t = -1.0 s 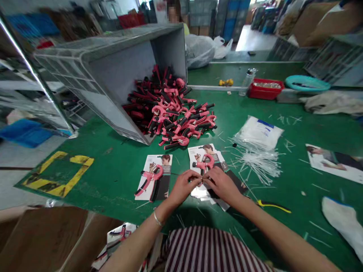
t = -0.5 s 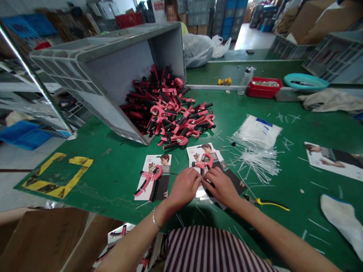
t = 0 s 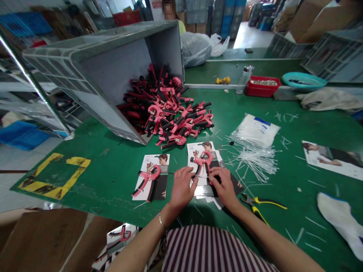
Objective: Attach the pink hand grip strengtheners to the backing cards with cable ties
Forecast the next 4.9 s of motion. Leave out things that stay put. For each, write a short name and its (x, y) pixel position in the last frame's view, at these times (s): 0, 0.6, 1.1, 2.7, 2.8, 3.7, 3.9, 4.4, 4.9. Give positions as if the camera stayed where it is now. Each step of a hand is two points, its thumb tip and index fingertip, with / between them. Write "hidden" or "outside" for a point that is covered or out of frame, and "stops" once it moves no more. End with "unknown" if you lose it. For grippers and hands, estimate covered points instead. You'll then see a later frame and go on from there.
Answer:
pink hand grip on backing card: (202, 168) (206, 172) (211, 179) (160, 161) (147, 174) (100, 171) stops
pink hand grip on backing card: (151, 178) (151, 178) (151, 178) (151, 178) (152, 191) (101, 189) (101, 189) (101, 189) hidden
yellow and black cutting pliers: (258, 205) (263, 209) (234, 202) (220, 191) (221, 190) (209, 183) (215, 184) (234, 184) (271, 175)
white cable tie: hidden hidden hidden hidden hidden hidden (238, 139) (286, 155) (241, 167)
left hand: (197, 180)/(197, 176) (203, 171)/(199, 165) (207, 181)/(203, 163) (153, 167)/(147, 160) (142, 174)/(138, 168) (156, 171)/(158, 165) (208, 180)/(216, 172) (233, 189)/(234, 176) (189, 170)/(187, 163)
right hand: (210, 176)/(209, 180) (269, 221)/(265, 213) (241, 212)/(225, 203) (222, 199)/(218, 187) (223, 195)/(219, 185) (236, 146)/(236, 147) (236, 137)/(236, 139) (282, 155)/(281, 157) (240, 164)/(241, 167)

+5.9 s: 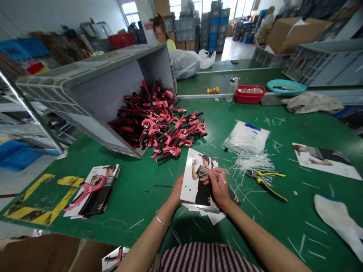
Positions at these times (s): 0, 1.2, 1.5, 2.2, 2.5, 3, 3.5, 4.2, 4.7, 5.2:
printed backing card: (198, 178) (202, 177) (203, 177) (203, 177) (203, 177) (204, 174) (214, 192) (212, 187) (211, 184) (211, 188)
white cable tie: (212, 173) (206, 175) (207, 173) (202, 175) (207, 178) hidden hidden hidden hidden hidden
white cable tie: hidden hidden hidden hidden hidden (237, 157) (233, 152) (213, 161) (203, 161) (204, 165)
left hand: (196, 180)/(195, 178) (192, 183)/(198, 182) (198, 181)/(202, 183) (195, 174)/(195, 169) (196, 182)/(194, 170) (188, 178)/(188, 170) (198, 174)/(198, 169) (198, 166)/(199, 164) (200, 162)/(202, 161) (194, 177)/(197, 177)
right hand: (212, 172)/(212, 172) (208, 176)/(206, 175) (209, 174)/(207, 175) (202, 177)/(202, 179) (218, 181)/(217, 183) (235, 157)/(234, 159) (230, 153)/(228, 153) (224, 163)/(222, 160) (209, 166)/(208, 166) (208, 168)/(208, 169)

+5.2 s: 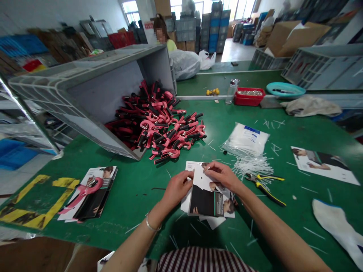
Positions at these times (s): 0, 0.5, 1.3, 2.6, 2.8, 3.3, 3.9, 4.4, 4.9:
printed backing card: (210, 195) (207, 198) (206, 202) (200, 193) (196, 186) (198, 193) stops
pink and black hand grip: hidden hidden hidden hidden hidden (185, 141) (199, 164) (203, 175) (201, 182)
white cable tie: (203, 169) (201, 171) (198, 181) hidden hidden hidden hidden hidden hidden
left hand: (192, 181)/(195, 181) (192, 188)/(197, 185) (193, 185)/(197, 183) (190, 170)/(187, 167) (181, 177)/(175, 167) (182, 189)/(180, 182) (199, 174)/(198, 165) (195, 176)/(202, 164) (199, 170)/(203, 170)
right hand: (206, 172)/(207, 172) (204, 173)/(204, 173) (201, 183)/(199, 179) (195, 177)/(196, 179) (204, 163)/(202, 164) (185, 139)/(185, 138) (196, 179)/(193, 180) (211, 176)/(209, 178) (205, 187)/(202, 188)

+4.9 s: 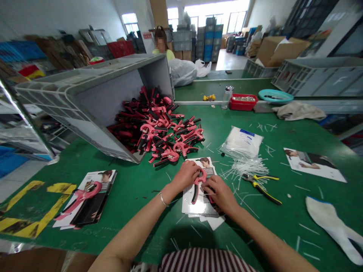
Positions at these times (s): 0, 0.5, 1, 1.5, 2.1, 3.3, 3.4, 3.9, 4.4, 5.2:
left hand: (199, 171)/(203, 171) (200, 172)/(202, 174) (201, 174)/(203, 173) (200, 175)/(203, 175) (200, 178)/(204, 177) (198, 201)/(192, 196) (195, 197)/(194, 198) (195, 190)/(196, 191) (197, 191)/(199, 191) (200, 193)/(200, 190)
right hand: (205, 187)/(202, 189) (203, 176)/(203, 179) (200, 180)/(200, 182) (200, 179)/(199, 182) (201, 178)/(199, 180) (204, 200)/(204, 195) (203, 195)/(202, 196) (202, 189)/(204, 192) (200, 190)/(204, 193) (202, 190)/(201, 192)

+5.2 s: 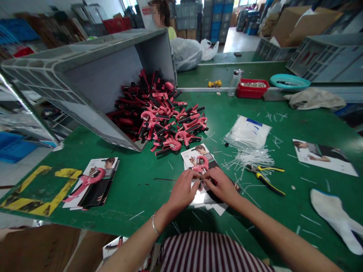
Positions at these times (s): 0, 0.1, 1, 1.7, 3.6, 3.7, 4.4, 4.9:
yellow and black cutting pliers: (264, 175) (264, 175) (264, 175) (264, 169) (210, 188) (206, 198) (260, 156) (260, 156)
printed backing card: (201, 175) (201, 175) (213, 168) (205, 171) (192, 155) (192, 156) (134, 174) (85, 190)
pink and black hand grip: (201, 168) (201, 168) (209, 167) (203, 169) (193, 154) (192, 155) (137, 174) (87, 191)
left hand: (202, 182)/(201, 179) (204, 186)/(200, 175) (204, 175)/(194, 164) (198, 176)/(194, 167) (192, 165)/(186, 157) (189, 164)/(184, 158) unknown
right hand: (204, 179)/(203, 181) (206, 178)/(204, 179) (230, 185)/(229, 176) (262, 173)/(265, 159) (205, 192)/(201, 187) (207, 200)/(201, 191) (250, 173)/(251, 176) (247, 174)/(249, 177)

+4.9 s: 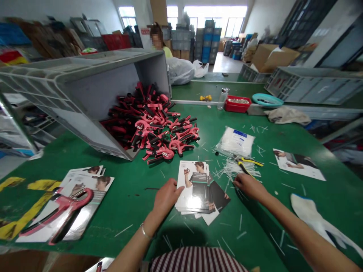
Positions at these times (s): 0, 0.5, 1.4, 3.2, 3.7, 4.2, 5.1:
printed backing card: (193, 186) (194, 188) (186, 190) (187, 174) (186, 176) (187, 182) (183, 177)
white cable tie: hidden (239, 181) (207, 172) hidden (196, 175) (196, 174) (185, 174)
left hand: (183, 187)/(177, 186) (184, 185)/(182, 183) (179, 182)/(179, 177) (191, 181)/(192, 175) (188, 194)/(193, 186) (187, 187)/(190, 179) (180, 179)/(182, 174)
right hand: (236, 181)/(238, 184) (240, 183)/(241, 185) (204, 172)/(203, 172) unknown

